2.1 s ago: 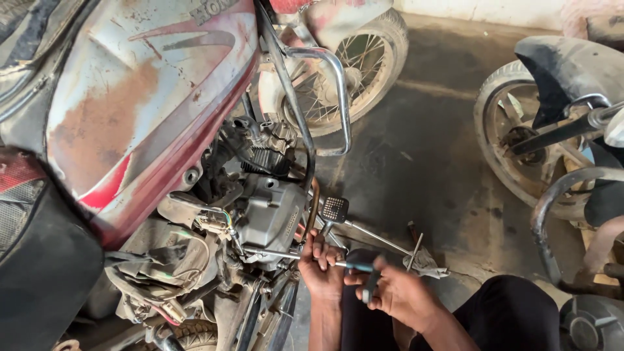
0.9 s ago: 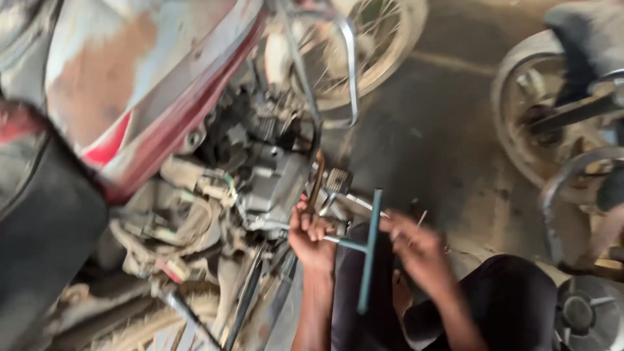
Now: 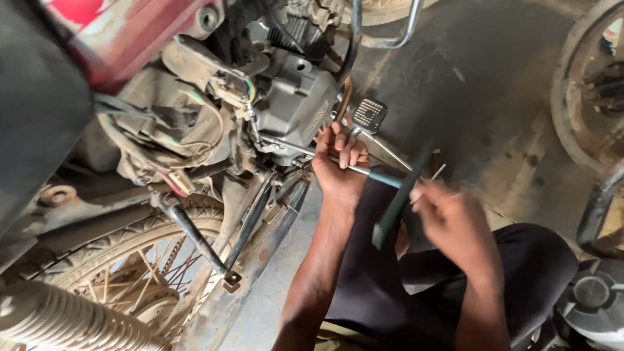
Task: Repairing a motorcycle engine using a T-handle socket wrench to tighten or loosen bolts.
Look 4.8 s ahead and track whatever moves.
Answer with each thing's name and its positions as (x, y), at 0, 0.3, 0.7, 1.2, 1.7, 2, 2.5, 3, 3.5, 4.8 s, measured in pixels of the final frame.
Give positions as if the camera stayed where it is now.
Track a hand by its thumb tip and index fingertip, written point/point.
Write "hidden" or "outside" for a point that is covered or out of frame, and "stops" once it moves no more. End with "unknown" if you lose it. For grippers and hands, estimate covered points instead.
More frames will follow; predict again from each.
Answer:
teal T-handle socket wrench: (346, 164) (342, 165) (339, 167) (340, 164) (374, 189) (350, 188) (348, 192) (347, 190) (347, 188) (340, 189)
left hand: (325, 130)/(334, 127) (322, 131)/(332, 128) (319, 131)/(329, 130) (296, 146)/(319, 136) (343, 167)/(365, 164) (324, 173)/(341, 168) (327, 172)/(343, 170) (328, 165)/(338, 165) (333, 160)/(342, 159) (335, 165)/(343, 166)
right hand: (407, 210)/(403, 200) (385, 262)/(361, 235) (401, 227)/(387, 215) (408, 209)/(419, 167) (440, 218)/(429, 203) (400, 217)/(394, 204) (397, 219)/(382, 220) (393, 216)/(393, 198) (386, 243)/(380, 235) (398, 239)/(388, 222)

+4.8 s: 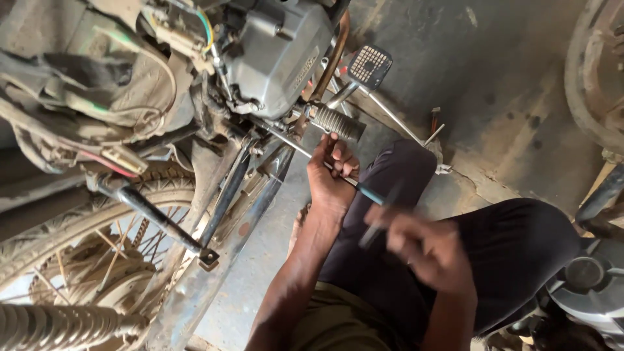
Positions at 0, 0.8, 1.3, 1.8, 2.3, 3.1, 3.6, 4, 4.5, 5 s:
teal T-handle socket wrench: (330, 167) (329, 168) (332, 164) (346, 171) (371, 178) (370, 178) (366, 181) stops
left hand: (323, 136)/(333, 138) (285, 129)/(288, 130) (267, 127)/(247, 120) (260, 128)/(261, 118) (275, 119)/(267, 118) (257, 128)/(258, 117) (253, 120)/(248, 151) (260, 126)/(268, 129) (252, 121)/(262, 119) (262, 123)/(262, 120)
right hand: (395, 231)/(383, 209) (380, 200)/(381, 183) (392, 208)/(375, 192) (411, 200)/(411, 192) (458, 213)/(457, 205) stops

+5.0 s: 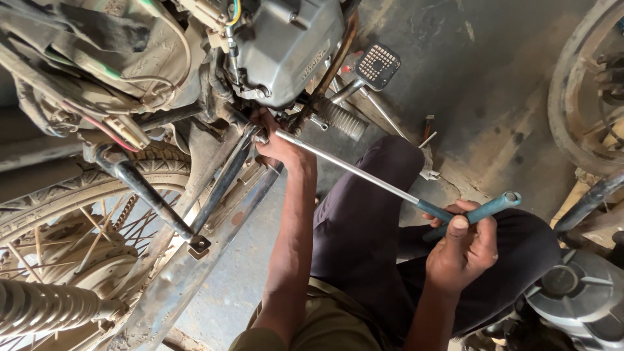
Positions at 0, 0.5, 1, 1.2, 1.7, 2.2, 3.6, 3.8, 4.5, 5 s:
teal T-handle socket wrench: (371, 178) (365, 160) (341, 130) (340, 128) (343, 124) (333, 131) (332, 139) (332, 143) (330, 147) (319, 189)
left hand: (266, 112)/(265, 109) (276, 125)/(279, 125) (315, 119)/(313, 106) (316, 118)/(325, 103) (316, 110)/(329, 105) (310, 105)/(320, 110) (330, 106)/(334, 122) (330, 107)/(333, 124) (331, 110)/(333, 129) (338, 160)/(334, 189)
right hand: (459, 216)/(459, 204) (459, 206)/(455, 191) (424, 161)/(421, 145) (422, 158)/(415, 147) (435, 141)/(415, 137) (424, 176)/(445, 149) (406, 223)/(395, 225) (417, 208)/(398, 179) (574, 184)/(560, 183) (408, 116)/(406, 97)

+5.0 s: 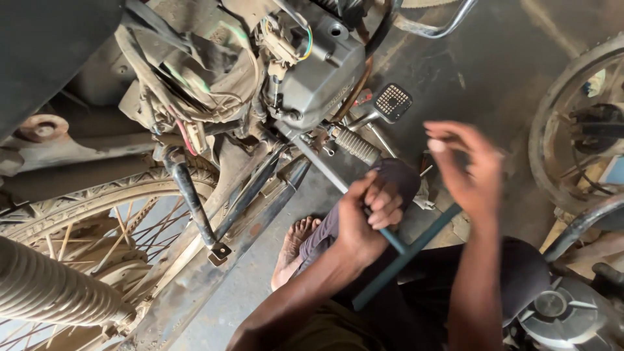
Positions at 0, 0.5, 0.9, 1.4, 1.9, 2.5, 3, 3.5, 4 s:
teal T-handle socket wrench: (353, 197) (330, 220) (306, 208) (307, 203) (319, 196) (359, 179) (360, 164) (360, 160) (364, 164)
left hand: (372, 173)/(366, 198) (373, 230)/(363, 261) (356, 218)/(348, 251) (354, 212)/(348, 245) (368, 200)/(360, 232) (385, 161)/(380, 188) (382, 144)/(381, 170) (375, 138)/(375, 152) (370, 130)/(365, 155)
right hand: (435, 140)/(433, 125) (293, 106)/(296, 92) (280, 100)/(282, 95) (278, 98)/(283, 91) (297, 97)/(295, 89) (507, 188)/(461, 169) (482, 155)/(467, 134) (466, 154)/(450, 141) (444, 214)/(450, 210)

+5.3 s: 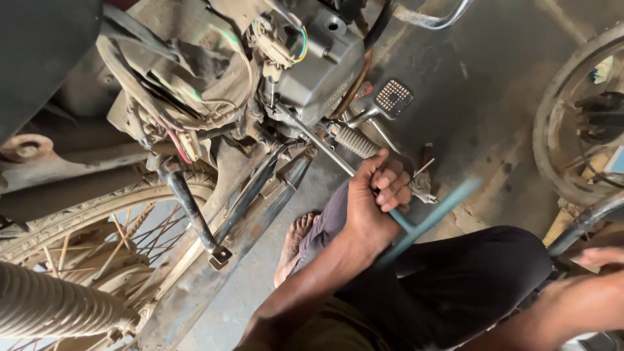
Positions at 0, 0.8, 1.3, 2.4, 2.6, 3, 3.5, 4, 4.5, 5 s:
teal T-handle socket wrench: (356, 178) (312, 233) (309, 225) (311, 208) (307, 208) (315, 206) (373, 179) (363, 170) (359, 166) (358, 165)
left hand: (383, 153)/(371, 180) (380, 267)/(366, 297) (379, 254)/(362, 282) (378, 239)/(361, 267) (374, 239)/(358, 267) (377, 226)/(367, 249) (421, 178)/(412, 200) (399, 151)/(391, 180) (395, 147)/(386, 176) (394, 144)/(383, 173)
right hand: (593, 239)/(578, 228) (281, 99)/(287, 84) (276, 93)/(278, 88) (272, 86)/(277, 76) (273, 88)/(278, 74) (276, 94)/(277, 89) (471, 176)/(438, 172) (476, 173)/(462, 148) (471, 170)/(459, 151) (381, 276)/(378, 245)

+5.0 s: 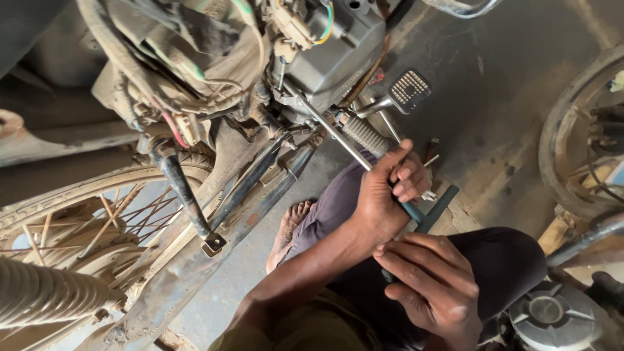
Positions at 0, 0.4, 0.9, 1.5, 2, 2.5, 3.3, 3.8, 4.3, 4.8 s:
teal T-handle socket wrench: (365, 163) (359, 164) (362, 163) (359, 165) (356, 163) (355, 165) (369, 155) (369, 155) (358, 159) (353, 169)
left hand: (404, 142)/(389, 173) (390, 130)/(374, 161) (354, 121)/(354, 123) (290, 97)/(311, 113) (290, 98)/(310, 115) (295, 107)/(319, 128) (296, 108)/(320, 117) (309, 118)/(332, 126) (315, 125)/(339, 134) (324, 139)/(346, 150)
right hand: (382, 286)/(380, 250) (409, 241)/(414, 220) (412, 224)/(430, 197) (438, 238)/(455, 195) (471, 225)/(489, 204) (399, 252)/(404, 237) (457, 187)/(441, 181) (441, 202)/(447, 177) (417, 227)/(417, 194) (567, 282)/(554, 274)

